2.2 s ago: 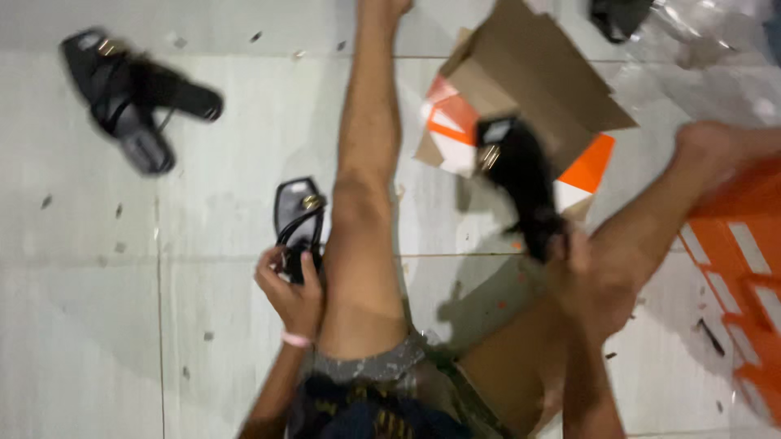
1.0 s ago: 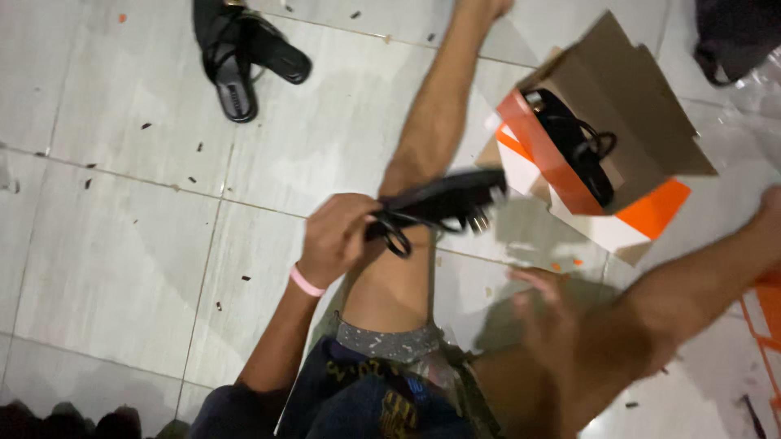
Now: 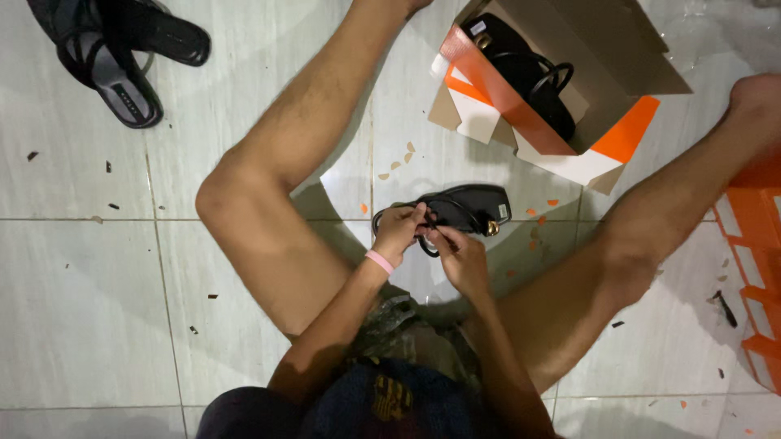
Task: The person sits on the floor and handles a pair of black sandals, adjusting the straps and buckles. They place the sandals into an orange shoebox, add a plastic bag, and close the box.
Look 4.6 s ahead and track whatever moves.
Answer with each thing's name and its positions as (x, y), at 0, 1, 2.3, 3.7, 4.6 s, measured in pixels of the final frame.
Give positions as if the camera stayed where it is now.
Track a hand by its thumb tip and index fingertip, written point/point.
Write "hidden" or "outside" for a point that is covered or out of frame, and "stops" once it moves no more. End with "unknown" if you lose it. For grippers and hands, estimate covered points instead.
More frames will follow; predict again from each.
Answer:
black strappy sandal with gold ornament: (445, 212) (455, 212) (454, 211) (474, 202) (471, 218)
left hand: (423, 205)/(429, 218) (443, 200)/(445, 213) (444, 210)/(451, 225) (449, 217)/(457, 226) (438, 200)/(442, 215)
right hand: (433, 231)/(436, 228) (432, 215)/(428, 226) (441, 230)/(443, 244) (449, 236)/(448, 246) (439, 256)/(440, 260)

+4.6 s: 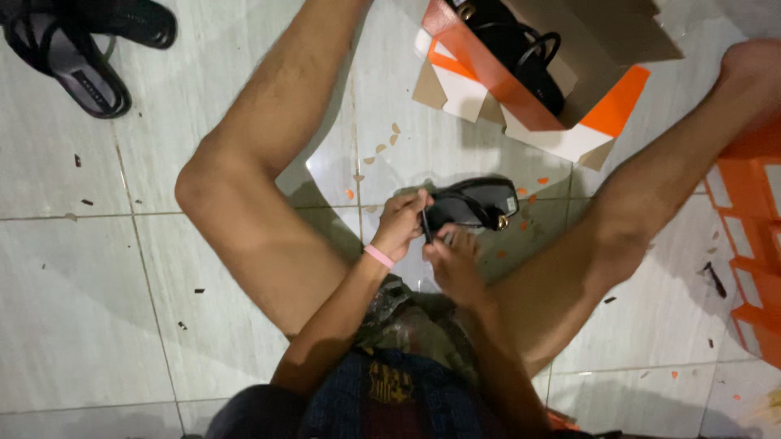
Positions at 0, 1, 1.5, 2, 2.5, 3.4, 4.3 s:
black strappy sandal with gold ornament: (456, 205) (446, 201) (447, 198) (450, 197) (440, 195) (448, 201) (461, 219)
left hand: (422, 188)/(428, 204) (424, 195)/(430, 212) (427, 191)/(432, 205) (434, 205)/(441, 221) (428, 208)/(434, 221) (424, 205)/(427, 214) (456, 224)/(451, 225)
right hand: (427, 246)/(427, 250) (421, 234)/(423, 240) (425, 214)/(424, 229) (430, 225)/(432, 239) (429, 232)/(428, 242) (422, 238)/(423, 240) (470, 211)/(453, 212)

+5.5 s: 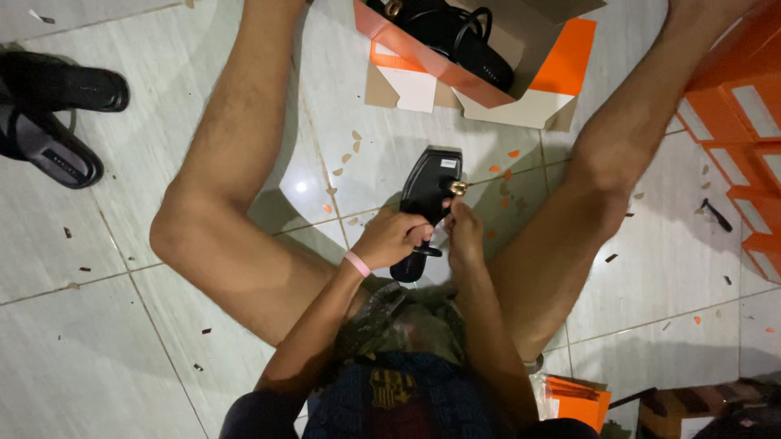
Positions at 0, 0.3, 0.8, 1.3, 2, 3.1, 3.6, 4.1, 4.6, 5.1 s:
black strappy sandal with gold ornament: (426, 212) (430, 213) (422, 239) (418, 220) (428, 204) (462, 58) (478, 101) (478, 101) hidden hidden
orange cardboard shoebox: (464, 44) (464, 44) (464, 44) (464, 44) (464, 44) (464, 44) (491, 100) outside outside hidden
left hand: (430, 226)/(426, 235) (418, 227)/(423, 224) (412, 251)/(408, 233) (399, 234)/(402, 219) (388, 260)/(381, 206) (446, 76)/(445, 59) (418, 94)/(407, 49) outside (460, 120)/(452, 77) (129, 160)/(91, 132)
right hand: (456, 200)/(442, 208) (462, 205)/(455, 214) (456, 251)/(441, 246) (455, 241)/(453, 235) (474, 219)/(487, 175) (518, 124)/(537, 95) outside unknown

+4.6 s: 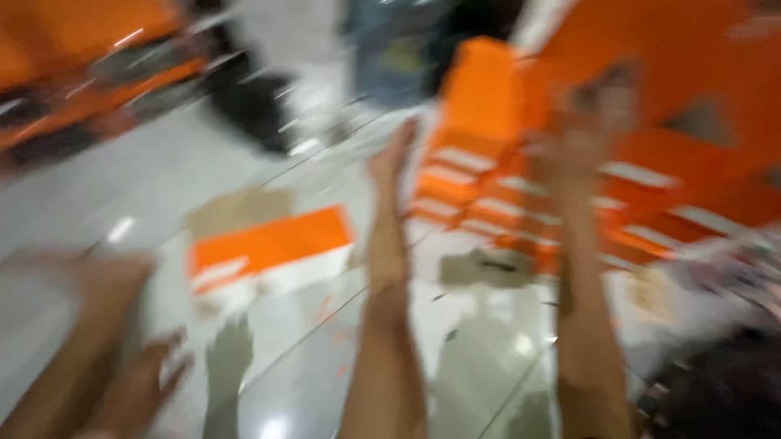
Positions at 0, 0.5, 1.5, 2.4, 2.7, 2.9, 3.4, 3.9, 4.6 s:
orange and white folding shoebox: (269, 246) (269, 246) (197, 343) (219, 372) (222, 360) (216, 377) (226, 373) (221, 355) (159, 345)
left hand: (202, 357)/(182, 338) outside (227, 406)/(235, 387) outside outside/(106, 429) outside/(105, 427) outside outside/(50, 430) outside
right hand: (514, 129)/(545, 88) (322, 310)/(313, 294) (237, 392)/(217, 393) (200, 394)/(198, 382) (171, 379)/(176, 370) (202, 371)/(200, 356) (213, 364)/(204, 348) (197, 334)/(218, 320) (159, 413)/(149, 390)

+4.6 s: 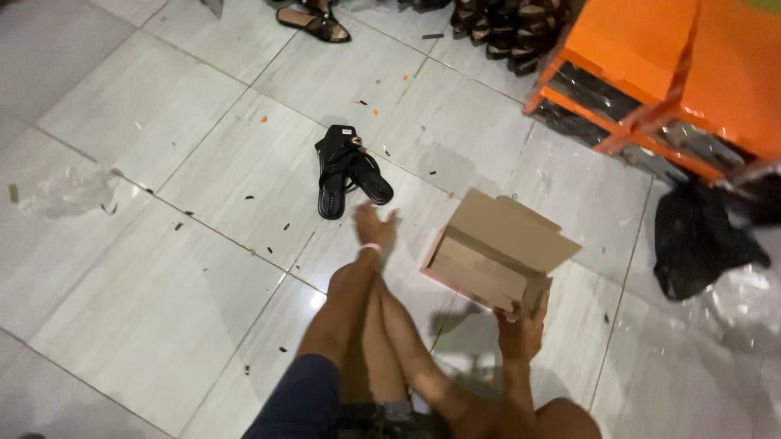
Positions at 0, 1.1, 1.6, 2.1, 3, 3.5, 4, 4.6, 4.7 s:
orange and white folding shoebox: (494, 256) (516, 242) stops
black strappy sandal with gold ornament: (334, 173) (328, 218) (336, 235) stops
black strappy sandal with gold ornament: (369, 177) (371, 157) (449, 290) (475, 338) (496, 351) (501, 345) (557, 330) (530, 362) (546, 360)
left hand: (399, 210)/(376, 200) (345, 249)/(314, 242) (424, 312)/(429, 307) (476, 354)/(481, 349) (498, 377)/(492, 358) (522, 375)/(524, 346) (546, 365)/(546, 319) (541, 401)/(541, 368) (546, 400)/(546, 359)
right hand: (497, 310)/(515, 298) (374, 216)/(386, 204) (438, 351)/(450, 326) (488, 372)/(502, 357) (517, 345)/(503, 346) (524, 354)/(520, 354) (558, 344)/(534, 346) (550, 365)/(542, 364) (554, 366)/(542, 366)

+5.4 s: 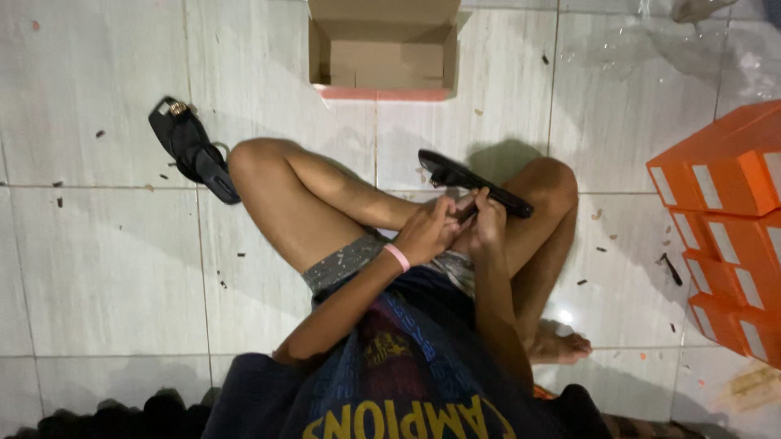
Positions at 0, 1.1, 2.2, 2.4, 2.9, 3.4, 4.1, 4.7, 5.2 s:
black strappy sandal with gold ornament: (473, 183) (459, 184) (384, 190) (389, 235) (397, 236) (376, 213) (372, 188) (368, 194) (368, 224)
left hand: (455, 228)/(451, 206) (457, 207)/(450, 164) (408, 223)/(410, 176) (402, 231)/(410, 180) (387, 240)/(382, 217) (388, 233)/(382, 215) (383, 231)/(376, 204) (356, 230)/(351, 216) (364, 234)/(374, 202)
right hand: (484, 188)/(471, 194) (465, 193)/(463, 192) (446, 209)/(436, 213) (413, 219)/(411, 230) (426, 230)/(426, 243) (411, 225)/(402, 224) (388, 227)/(382, 192) (388, 225)/(378, 211) (389, 227)/(382, 208)

